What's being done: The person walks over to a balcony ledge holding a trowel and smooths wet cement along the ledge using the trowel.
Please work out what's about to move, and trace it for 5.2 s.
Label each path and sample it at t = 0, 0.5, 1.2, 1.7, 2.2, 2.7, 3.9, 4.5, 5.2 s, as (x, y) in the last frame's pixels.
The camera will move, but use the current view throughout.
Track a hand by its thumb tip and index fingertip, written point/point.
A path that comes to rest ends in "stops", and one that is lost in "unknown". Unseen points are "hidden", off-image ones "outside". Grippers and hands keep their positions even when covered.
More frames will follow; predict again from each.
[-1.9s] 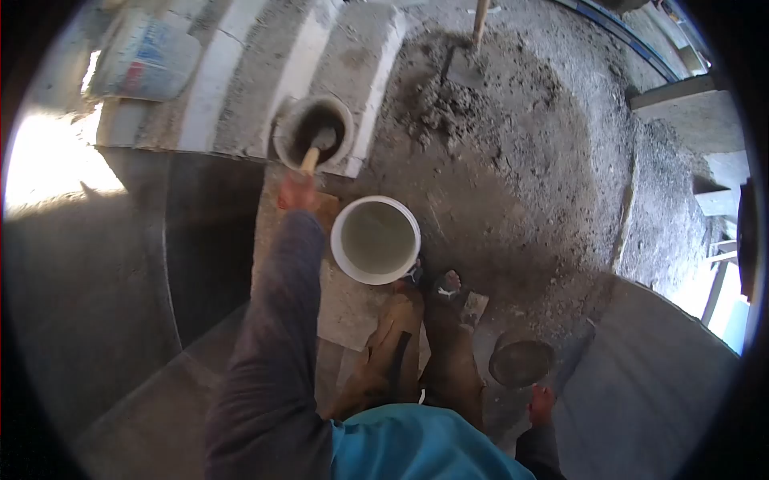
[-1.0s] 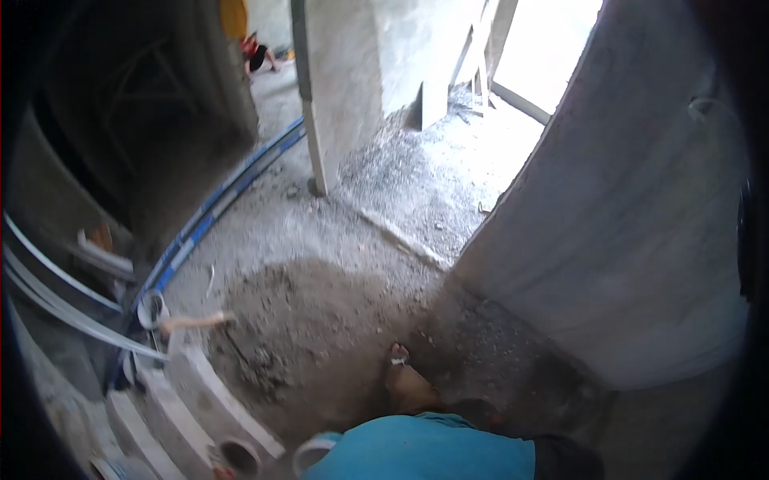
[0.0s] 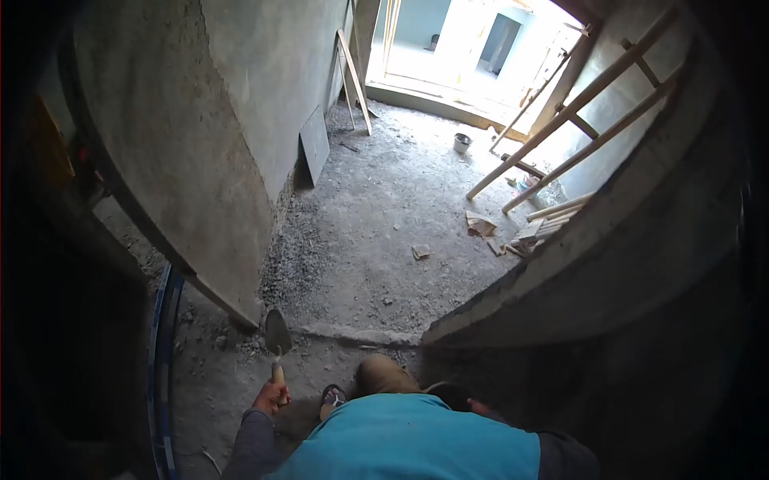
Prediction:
steel trowel with wooden handle: (278, 343) (276, 238) (299, 176) (346, 124) (420, 94) (437, 98) (444, 113) (451, 113) (445, 114)
dark mortar bucket with wire handle: (448, 395) (438, 343) (421, 270) (439, 239) (451, 216) (465, 142) (459, 121) stops
left hand: (287, 385)/(287, 384) (275, 260)/(271, 256) (302, 183)/(294, 184) (348, 129)/(343, 132) (423, 96)/(420, 100) (441, 97)/(439, 104) (447, 113)/(446, 117) (454, 113)/(452, 117) (449, 113)/(446, 119)
right hand: (465, 394)/(468, 399) (422, 375)/(424, 387) (440, 253)/(435, 261) (436, 228)/(433, 241) (457, 199)/(453, 208) (473, 127)/(472, 131) (460, 108)/(462, 113) stops

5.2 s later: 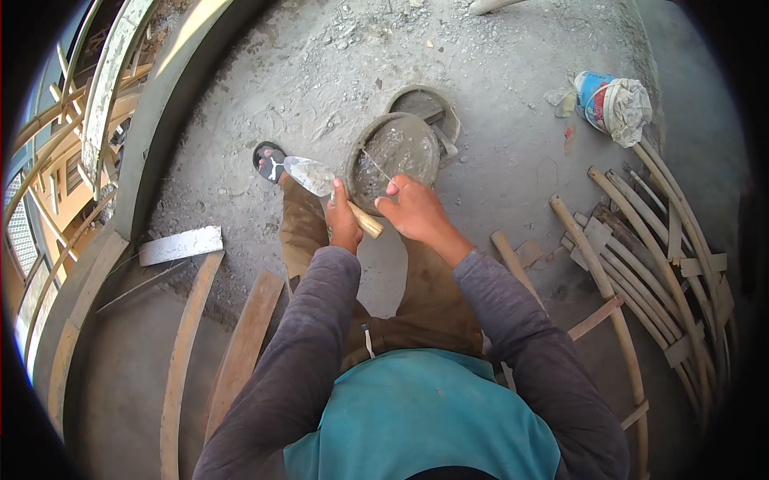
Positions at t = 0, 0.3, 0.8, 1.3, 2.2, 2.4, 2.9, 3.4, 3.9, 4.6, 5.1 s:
steel trowel with wooden handle: (322, 185) (265, 173) (187, 236) (171, 192) (231, 91) (234, 85) (192, 99) (169, 105) (151, 167) (156, 188) (168, 180)
dark mortar bucket with wire handle: (394, 161) (324, 151) (229, 116) (223, 114) (223, 114) (223, 114) (223, 114) (212, 117) (181, 171) (182, 191) (182, 191)
left hand: (331, 177)/(344, 188) (271, 172)/(286, 179) (192, 236)/(201, 227) (175, 194)/(186, 185) (252, 256)/(257, 250) (225, 220)/(234, 216) (193, 147)/(202, 144) (181, 147)/(189, 149) (140, 186)/(151, 184) (159, 227)/(161, 237) (148, 234)/(151, 244)
right hand: (382, 197)/(397, 190) (306, 194)/(315, 183) (214, 150)/(219, 141) (188, 164)/(200, 154) (243, 110)/(251, 91) (243, 110)/(252, 95) (191, 127)/(200, 125) (176, 121)/(176, 115) (169, 195)/(169, 181) (172, 199)/(167, 185) (177, 182)/(173, 170)

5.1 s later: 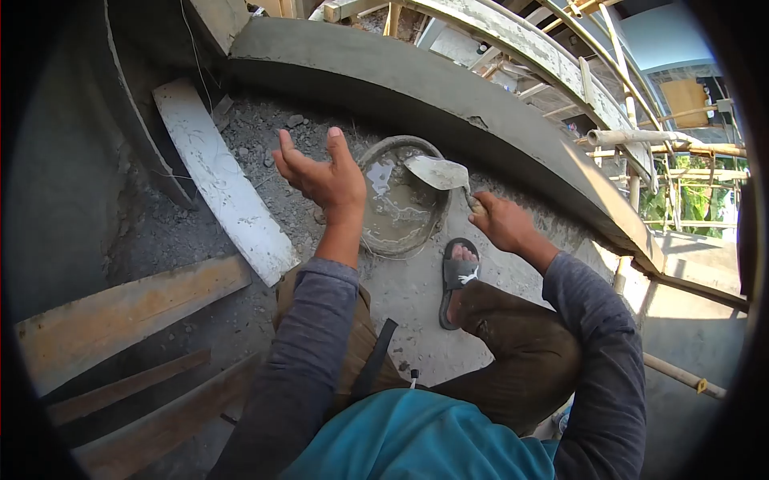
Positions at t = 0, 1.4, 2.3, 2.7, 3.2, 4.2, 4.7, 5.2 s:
steel trowel with wooden handle: (449, 180) (468, 180) (509, 155) (495, 162) (442, 198) (491, 150) (515, 150) (517, 149)
left hand: (334, 135)/(281, 139) (332, 112)/(303, 112) unknown
right hand: (474, 216)/(479, 196) (480, 218)/(487, 194) (519, 198)/(513, 186) (507, 202)/(505, 193) (468, 205)/(455, 219) (492, 198)/(496, 185) (522, 191)/(531, 175) (530, 190)/(538, 171)

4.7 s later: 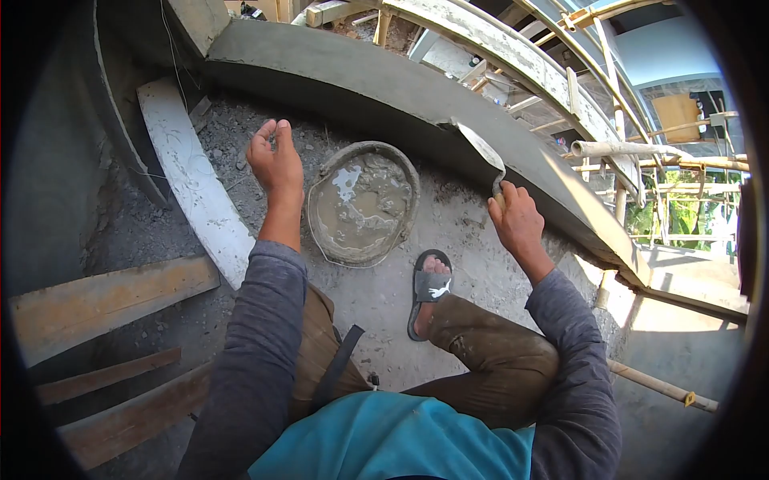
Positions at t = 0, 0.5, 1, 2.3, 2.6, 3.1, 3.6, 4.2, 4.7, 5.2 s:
steel trowel with wooden handle: (487, 157) (489, 156) (498, 158) (485, 154) (489, 151) (483, 132) (473, 130) (493, 138) (551, 196) (552, 202)
left hand: (282, 120)/(274, 120) (285, 119)/(274, 121) (287, 120)/(277, 121) (282, 119)/(275, 121) (281, 118)/(276, 119) (279, 120)/(272, 121) (256, 124)/(249, 127) (267, 122)/(260, 125) (291, 121)/(285, 123) (295, 121)/(290, 123)
right hand: (493, 200)/(504, 183) (502, 199)/(511, 179) (507, 201)/(515, 183) (502, 177)/(495, 187) (501, 176)/(499, 187) (498, 174)/(507, 157) (489, 167)/(494, 156) (502, 186)/(512, 167) (547, 230)/(557, 220) (550, 228)/(550, 225)

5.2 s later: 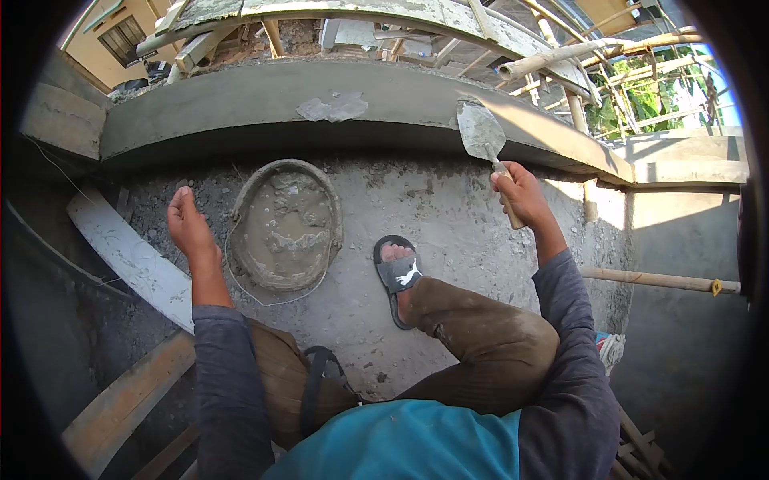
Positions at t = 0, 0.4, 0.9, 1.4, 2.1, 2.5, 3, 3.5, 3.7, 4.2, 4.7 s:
steel trowel with wooden handle: (487, 144) (467, 148) (468, 148) (484, 160) (493, 164) (484, 164) (503, 168) (502, 169) (490, 169) (494, 171) (464, 152)
right hand: (493, 174)/(494, 169) (483, 177)/(480, 173) (482, 177)/(481, 176) (490, 183)/(488, 189) (502, 185)/(496, 187) (498, 187)/(492, 189) (502, 182)/(496, 186) (499, 182)/(492, 188) (496, 186)/(490, 191) (505, 188)/(499, 193) (478, 178)/(474, 183)

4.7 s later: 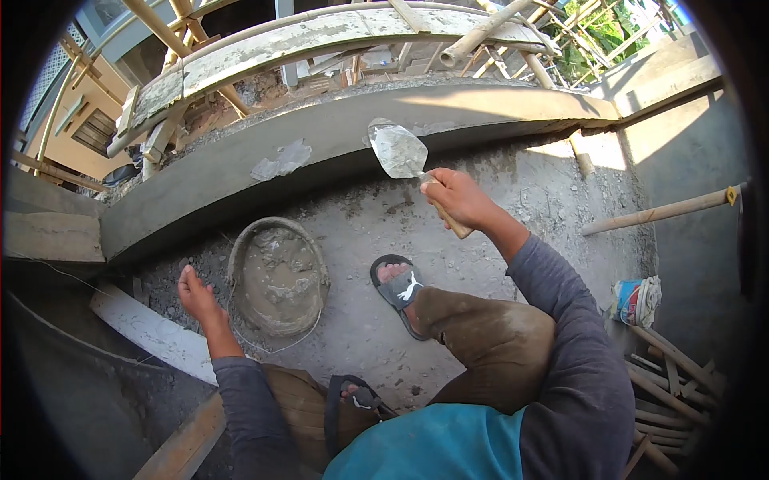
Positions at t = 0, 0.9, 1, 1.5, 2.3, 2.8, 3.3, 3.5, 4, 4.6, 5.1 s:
steel trowel with wooden handle: (408, 162) (475, 158) (482, 154) (478, 154) (486, 156) (497, 143) (474, 152) (489, 154) (487, 149) (481, 162) (466, 160)
left hand: (186, 264)/(188, 265) (186, 264)/(189, 263) (185, 264)/(188, 264) (186, 264)/(189, 264) (187, 263)/(190, 263) (186, 265)/(189, 265) (181, 270)/(185, 270) (178, 275)/(181, 276) stops
right hand: (428, 183)/(430, 188) (484, 175)/(481, 179) (488, 172)/(484, 175) (487, 172)/(483, 177) (496, 172)/(492, 178) (503, 156)/(501, 165) (476, 178)/(491, 166) (479, 184)/(493, 181) (477, 177)/(489, 175) (495, 175)/(488, 180) (477, 177)/(475, 185)

